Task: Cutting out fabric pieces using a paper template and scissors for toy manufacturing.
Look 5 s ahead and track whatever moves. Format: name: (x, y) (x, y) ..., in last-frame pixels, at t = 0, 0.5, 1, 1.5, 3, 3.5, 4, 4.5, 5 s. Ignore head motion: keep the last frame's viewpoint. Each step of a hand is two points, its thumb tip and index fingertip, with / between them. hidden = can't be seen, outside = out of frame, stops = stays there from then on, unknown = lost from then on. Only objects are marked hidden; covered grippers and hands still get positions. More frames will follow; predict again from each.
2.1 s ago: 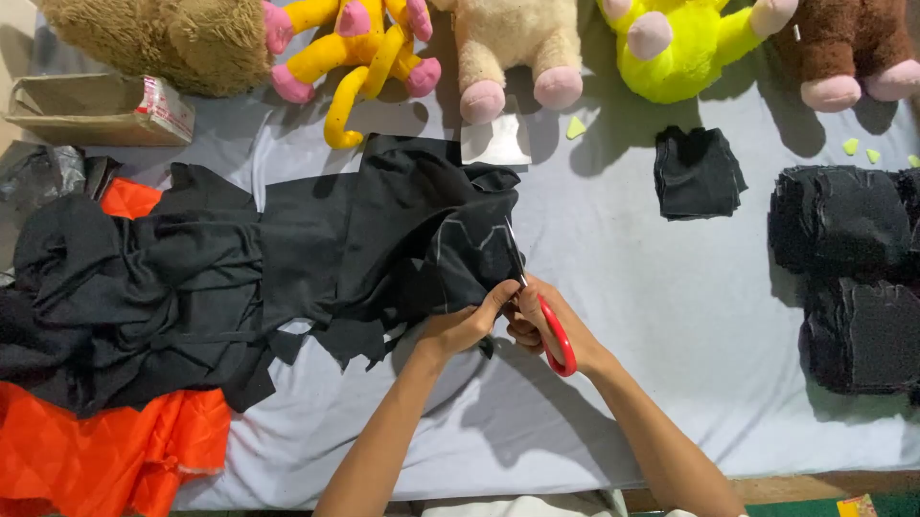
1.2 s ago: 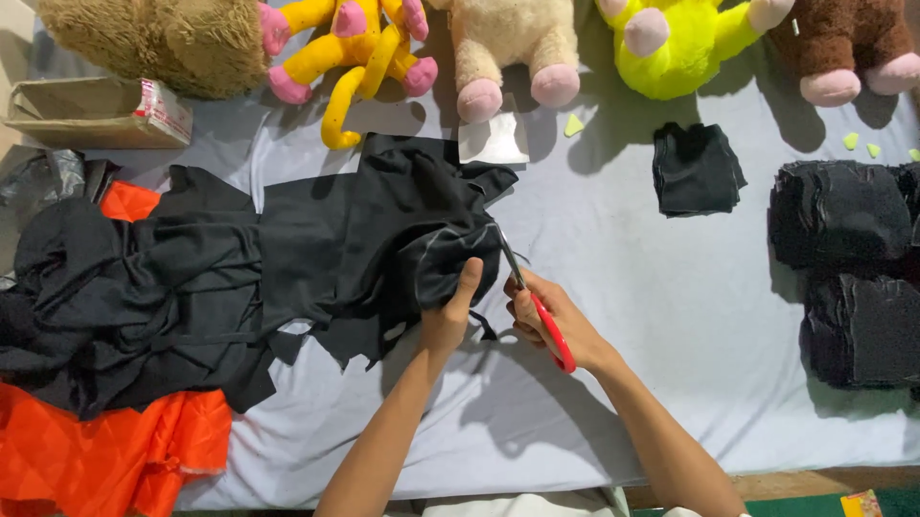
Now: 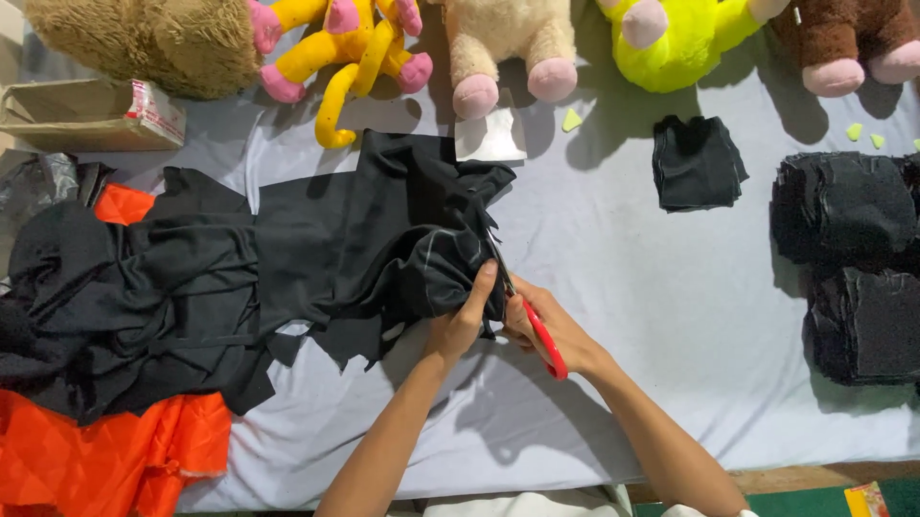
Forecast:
left hand: (499, 258)/(496, 282) (501, 263)/(501, 275) (509, 269)/(505, 268) (511, 276)/(504, 273) (497, 265)/(484, 254) (499, 281)/(488, 283) (506, 282)/(477, 303) (506, 285)/(471, 307) (499, 295)/(462, 326)
right hand: (504, 290)/(489, 318) (506, 290)/(494, 321) (509, 285)/(504, 317) (515, 282)/(506, 315) (516, 291)/(492, 312) (516, 284)/(500, 317) (520, 294)/(511, 327) stops

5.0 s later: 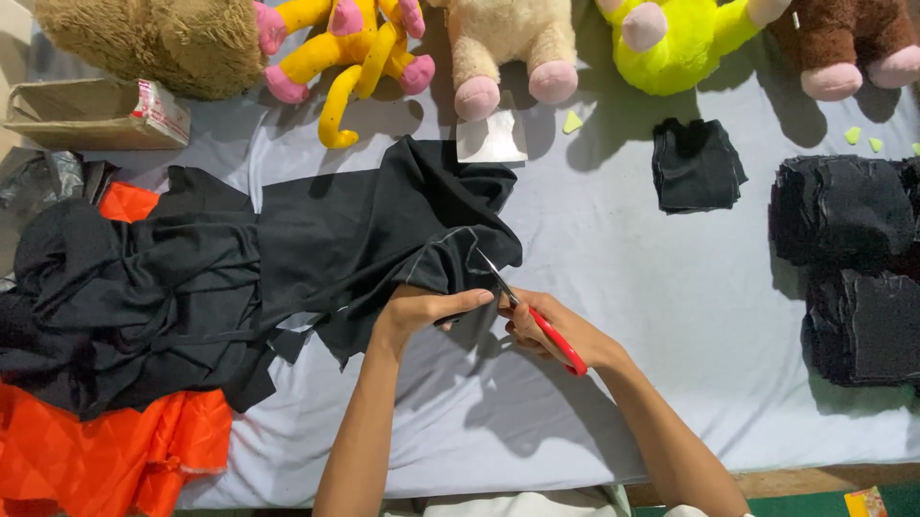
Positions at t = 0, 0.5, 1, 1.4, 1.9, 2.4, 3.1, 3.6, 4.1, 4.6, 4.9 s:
black fabric with chalk outline: (392, 243) (392, 243) (394, 241) (395, 233) (396, 233) (398, 226) (402, 223) (406, 225) stops
left hand: (499, 295)/(461, 325) (500, 295)/(463, 324) (488, 298)/(447, 316) (487, 301)/(456, 302) (471, 304)/(461, 303) (472, 296)/(463, 304) (491, 283)/(478, 293) (502, 277)/(487, 290) (508, 268)/(492, 284) (507, 263)/(491, 283) (508, 274)/(478, 295)
right hand: (510, 294)/(510, 328) (506, 294)/(511, 330) (513, 307)/(519, 337) (511, 304)/(519, 335) (505, 306)/(518, 334) (511, 299)/(522, 328) (509, 297)/(525, 328) (515, 295)/(531, 331) (519, 291)/(528, 330) (522, 290)/(530, 325) (524, 289)/(528, 320)

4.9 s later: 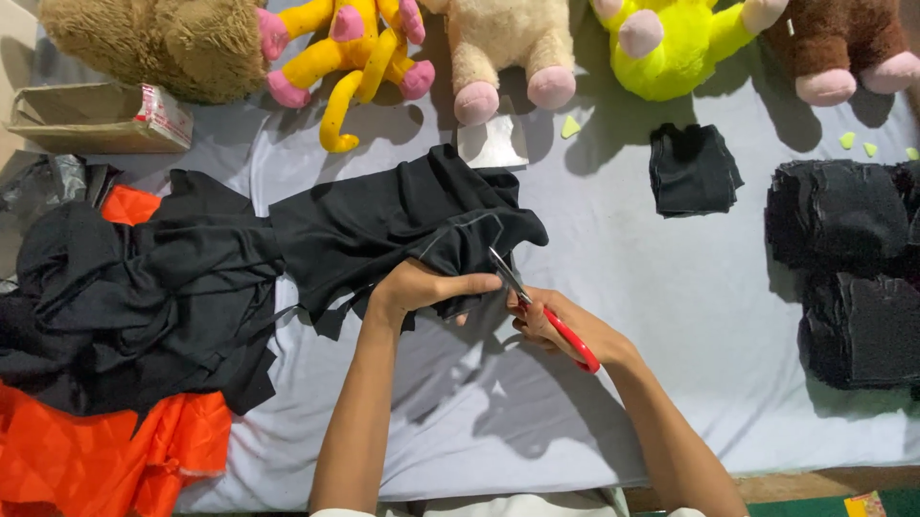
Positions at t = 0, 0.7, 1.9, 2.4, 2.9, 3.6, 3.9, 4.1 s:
red-handled scissors: (540, 307) (547, 299) (548, 295) (548, 292) (550, 292) (555, 287) stops
left hand: (507, 276)/(477, 297) (539, 290)/(507, 315) (542, 283)/(522, 305) (546, 277)/(520, 303) (515, 230)/(519, 304) (540, 253)/(534, 314) (543, 249)/(535, 315) (550, 239)/(539, 307)
right hand: (522, 290)/(527, 322) (526, 280)/(522, 317) (536, 277)/(507, 302) (542, 278)/(509, 303) (535, 278)/(518, 313) (518, 282)/(518, 314) (536, 269)/(512, 305) (542, 265)/(521, 306)

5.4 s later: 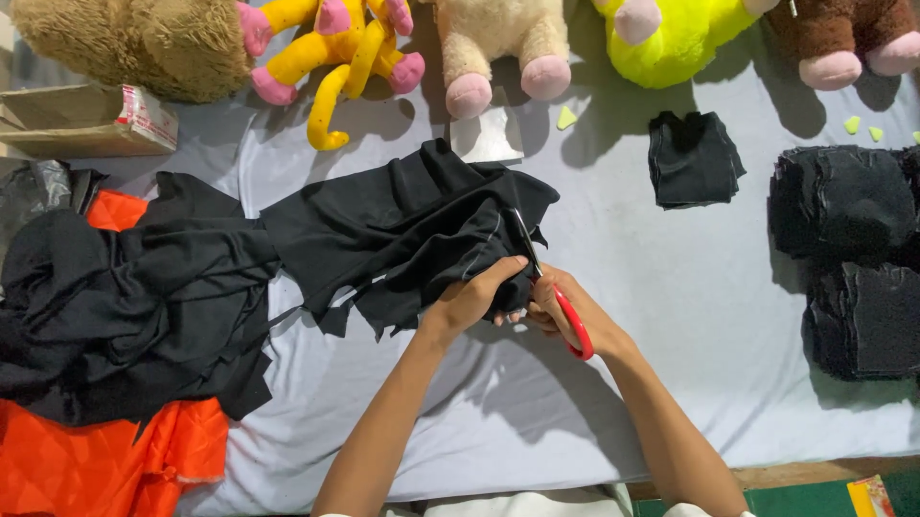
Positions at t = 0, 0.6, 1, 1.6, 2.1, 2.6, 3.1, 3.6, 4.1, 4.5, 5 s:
red-handled scissors: (551, 284) (551, 283) (550, 282) (549, 276) (538, 265) (535, 262) (535, 261) (535, 260) (539, 262) (530, 271) (522, 272)
black fabric with chalk outline: (410, 234) (410, 234) (410, 234) (405, 238) (401, 235) (402, 234) (401, 233) (402, 234) (400, 230) (391, 226) (388, 225)
left hand: (536, 251)/(526, 305) (533, 259)/(519, 316) (540, 265)/(516, 326) (533, 266)/(509, 326) (517, 258)/(493, 319) (518, 255)/(494, 319) (517, 262)/(492, 326) (515, 264)/(488, 325) (515, 253)/(503, 291) (504, 206)/(478, 212) (499, 228)/(488, 214)
right hand: (531, 264)/(531, 306) (526, 269)/(532, 303) (536, 264)/(521, 305) (525, 268)/(521, 300) (517, 250)/(525, 291) (511, 257)/(512, 294) (518, 249)/(516, 286) (518, 249)/(518, 285) (524, 247)/(519, 281) (516, 260)/(505, 284) (506, 258)/(502, 293)

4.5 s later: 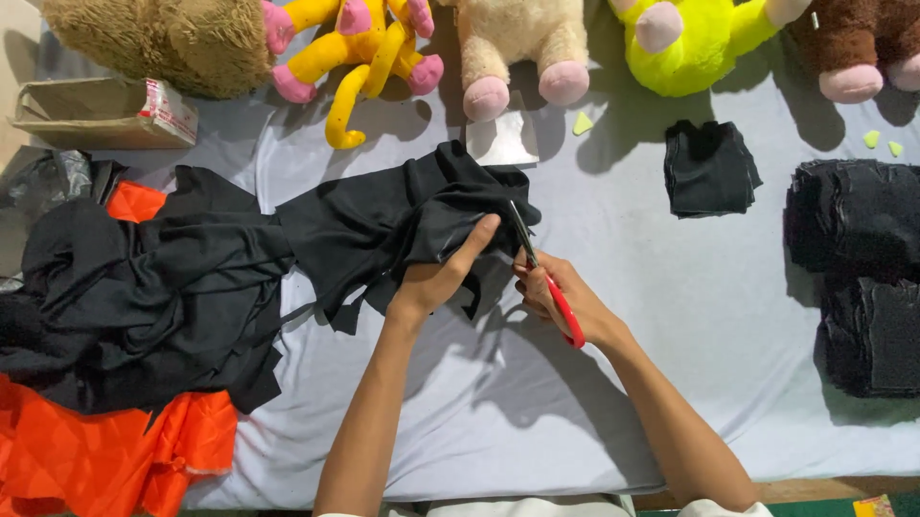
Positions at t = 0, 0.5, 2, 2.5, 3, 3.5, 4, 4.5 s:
red-handled scissors: (545, 274) (536, 275) (534, 286) stops
left hand: (523, 209)/(495, 214) (516, 231)/(504, 216) (498, 255)/(491, 247) (501, 259)/(491, 256) (500, 262)/(493, 252) (496, 259)/(488, 237) (497, 247)/(490, 221) (495, 252)/(475, 276)
right hand: (532, 263)/(519, 286) (521, 261)/(516, 295) (517, 271)/(514, 306) (520, 277)/(515, 312) (520, 274)/(516, 309) (527, 275)/(519, 304) (526, 274)/(513, 301) (517, 274)/(512, 309)

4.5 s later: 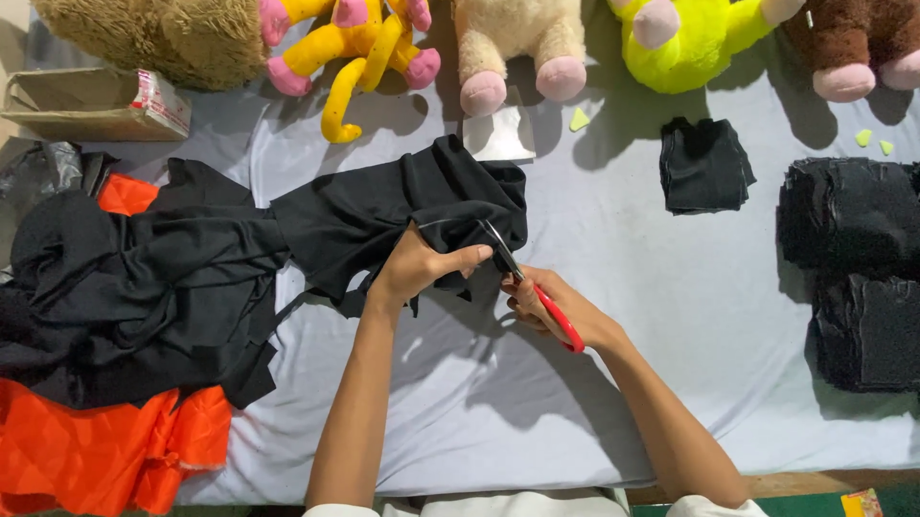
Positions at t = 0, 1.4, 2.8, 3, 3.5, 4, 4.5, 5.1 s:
left hand: (493, 246)/(472, 271) (490, 261)/(456, 282) (475, 246)/(474, 227) (477, 252)/(474, 223) (483, 268)/(487, 231) (482, 271)/(483, 218) (488, 274)/(488, 217) (497, 279)/(489, 207)
right hand: (514, 268)/(509, 304) (514, 286)/(521, 313) stops

